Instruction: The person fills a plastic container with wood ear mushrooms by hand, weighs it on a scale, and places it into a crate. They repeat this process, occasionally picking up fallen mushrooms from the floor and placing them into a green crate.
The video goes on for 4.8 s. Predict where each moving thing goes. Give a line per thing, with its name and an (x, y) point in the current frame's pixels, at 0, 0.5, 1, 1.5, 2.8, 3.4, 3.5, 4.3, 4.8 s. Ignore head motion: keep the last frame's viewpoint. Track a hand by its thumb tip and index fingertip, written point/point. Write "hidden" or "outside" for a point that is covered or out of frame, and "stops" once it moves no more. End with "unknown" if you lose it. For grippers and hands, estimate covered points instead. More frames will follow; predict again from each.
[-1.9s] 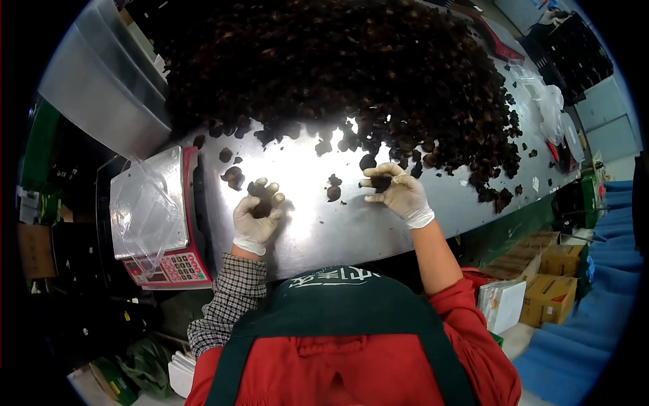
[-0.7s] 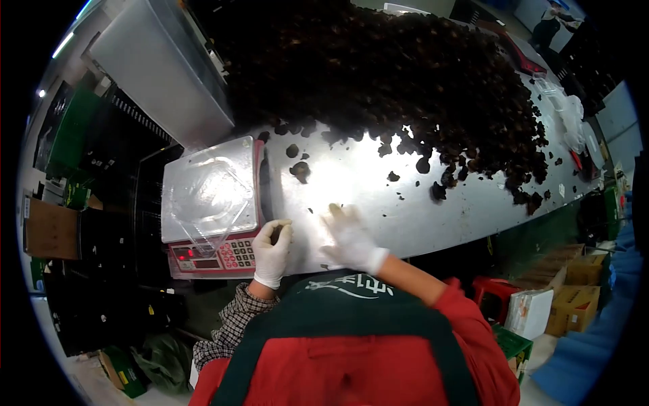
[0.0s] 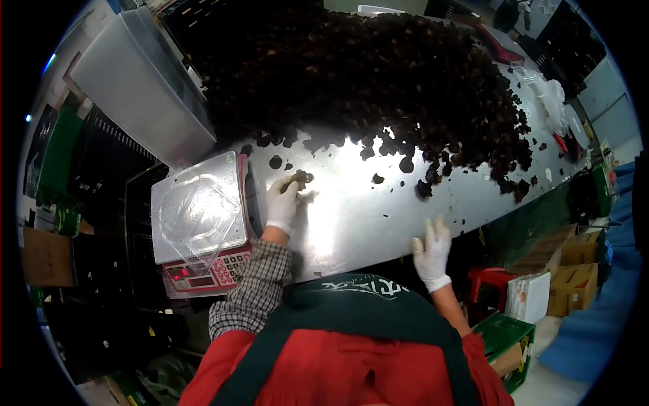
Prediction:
small bunch of wood ear mushrooms: (300, 180) (286, 212) (286, 229) (304, 225) (316, 199) (319, 198) (318, 197) (312, 204) hidden
left hand: (295, 182)/(298, 179) (275, 213)/(282, 209) (276, 228)/(289, 220) (295, 222)/(304, 220) (322, 200)/(319, 192) (323, 200)/(319, 190) (321, 200)/(318, 189) (318, 205)/(311, 191) (317, 209)/(296, 188)
right hand: (417, 242)/(429, 220) (288, 225)/(283, 201) (303, 175)/(301, 169) (387, 226)/(388, 223) (487, 227)/(502, 214) (375, 116)/(386, 98) (363, 115)/(373, 99) (321, 188)/(317, 172) (309, 119)/(316, 102)

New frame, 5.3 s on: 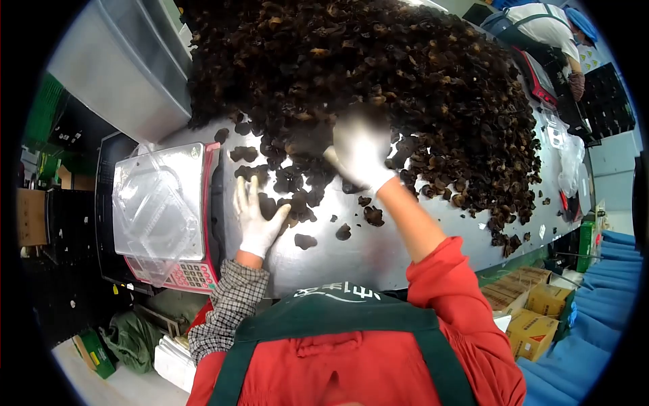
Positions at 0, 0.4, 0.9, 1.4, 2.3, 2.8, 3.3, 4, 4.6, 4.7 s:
handful of wood ear mushrooms: hidden hidden hidden hidden (292, 243) (290, 252) (283, 255) (292, 265) stops
left hand: (286, 208)/(254, 178) (280, 253)/(244, 225) (285, 261)/(246, 228) (283, 258)/(246, 226) (290, 264)/(272, 230) (285, 295)/(270, 260) (278, 284)/(246, 249) (286, 298)/(276, 264) (292, 295)/(294, 265) (295, 286)/(296, 255)
right hand: (326, 152)/(337, 129) (290, 153)/(300, 122) (282, 247)/(276, 224) (261, 173)/(261, 143) (299, 264)/(295, 233) (317, 279)/(313, 261) (335, 182)/(333, 173) (333, 305)/(344, 281) (304, 293)/(301, 262) (303, 285)/(302, 253)

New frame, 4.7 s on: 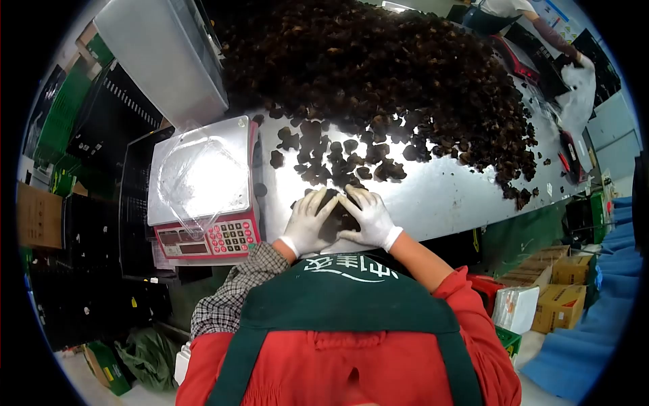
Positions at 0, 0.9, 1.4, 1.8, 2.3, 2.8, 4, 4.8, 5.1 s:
handful of wood ear mushrooms: (333, 213) (187, 163) (211, 190) stops
handful of wood ear mushrooms: hidden hidden hidden hidden hidden hidden (332, 198) (306, 183) (270, 177)
left hand: (336, 236)/(336, 199) (183, 177)/(183, 159) (195, 183)/(179, 153) (312, 206)/(312, 196) (333, 188)/(329, 186) (412, 230)/(419, 214) (335, 149)/(337, 149) (286, 156)/(300, 150) (252, 155)/(274, 144)
right hand: (343, 233)/(342, 196) (184, 166)/(183, 141) (328, 155)/(327, 151) (352, 187)/(351, 179) (397, 174)/(409, 156) (480, 202)/(486, 192) (390, 143)/(388, 138) (302, 176)/(293, 146) (273, 169)/(265, 141)

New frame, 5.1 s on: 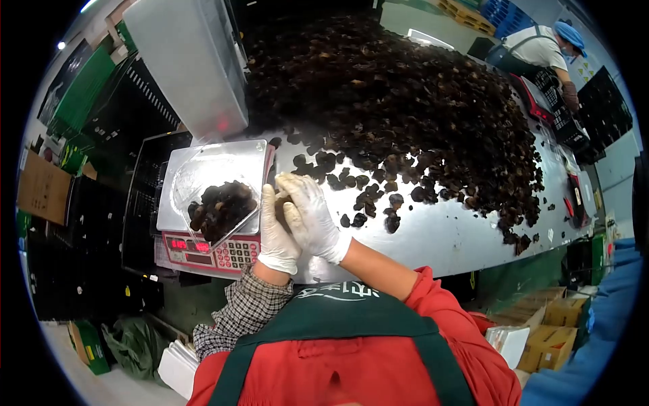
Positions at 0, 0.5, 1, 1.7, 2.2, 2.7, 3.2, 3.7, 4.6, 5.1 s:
handful of wood ear mushrooms: (282, 206) (207, 190) hidden hidden hidden hidden hidden hidden hidden hidden
left hand: (268, 188)/(290, 180) (190, 176)/(192, 176) (185, 177)/(200, 173) (132, 217)/(135, 210) (185, 213)/(191, 202) (188, 209)/(188, 207) (160, 207)/(157, 197) (142, 229)/(141, 222) (155, 209)/(150, 196) (185, 243)/(192, 234)
right hand: (287, 206)/(282, 177) (373, 171)/(381, 153) (402, 177)/(401, 172) (469, 205)/(469, 204) (432, 229)/(434, 215) (287, 215)/(283, 197) (317, 228)/(317, 226) (220, 186)/(222, 171) (239, 181)/(237, 178) (228, 123)/(232, 140)

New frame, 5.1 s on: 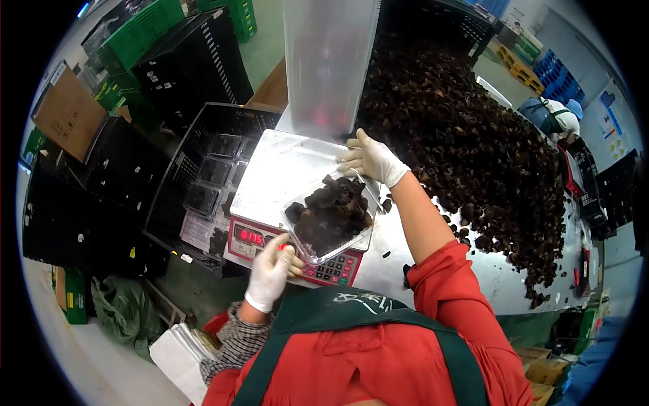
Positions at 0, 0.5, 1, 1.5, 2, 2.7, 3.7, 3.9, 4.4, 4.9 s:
clear plastic clamshell container: (330, 208) (330, 218) (314, 204) (186, 194) (195, 226) hidden hidden hidden hidden hidden
clear plastic clamshell container: hidden hidden hidden hidden hidden hidden (323, 172) (322, 193) stops
handful of wood ear mushrooms: (330, 215) (332, 215) (318, 202) (188, 195) (196, 225) hidden hidden hidden hidden hidden
left hand: (291, 247)/(288, 235) (298, 246)/(296, 239) (283, 247)/(277, 240) (184, 202)/(180, 198) (198, 230)/(200, 230) outside (318, 207)/(317, 202) (325, 240)/(324, 225) (420, 284)/(423, 268) (401, 271)/(400, 248)
right hand: (359, 129)/(346, 145) (384, 226)/(380, 200) (371, 223)/(375, 218) (281, 216)/(283, 184) (449, 209)/(447, 206) (460, 297)/(460, 293) (455, 276)/(469, 263) (453, 265)/(464, 249) (436, 291)/(446, 273) (372, 282)/(376, 257)

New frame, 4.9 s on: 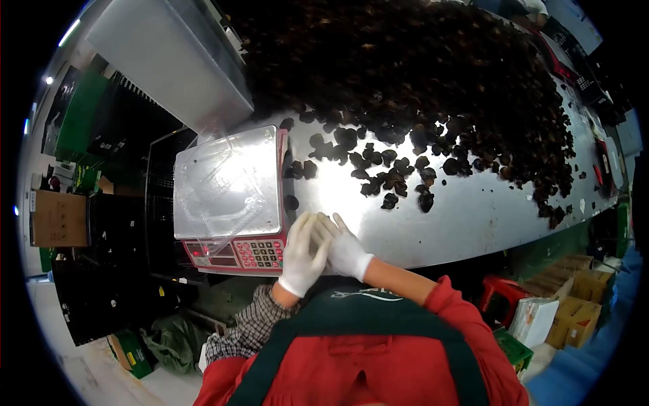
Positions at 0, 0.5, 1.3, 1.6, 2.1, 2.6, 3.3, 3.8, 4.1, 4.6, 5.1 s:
left hand: (326, 241)/(313, 217) (338, 211)/(313, 192) (380, 199)/(365, 172) (379, 198)/(367, 172) (419, 250)/(435, 230) (416, 312)/(432, 300) (399, 223)/(399, 219) (400, 250)/(402, 244) (402, 280)/(410, 273) (387, 219)/(388, 216) (403, 266)/(406, 261)
right hand: (317, 255)/(312, 228) (439, 262)/(457, 240) (444, 238)/(459, 220) (512, 287)/(518, 288) (399, 336)/(398, 336) (396, 330)/(396, 330) (409, 302)/(418, 304) (412, 293)/(421, 291) (399, 282)/(405, 279) (387, 303)/(396, 306) (417, 290)/(426, 288)

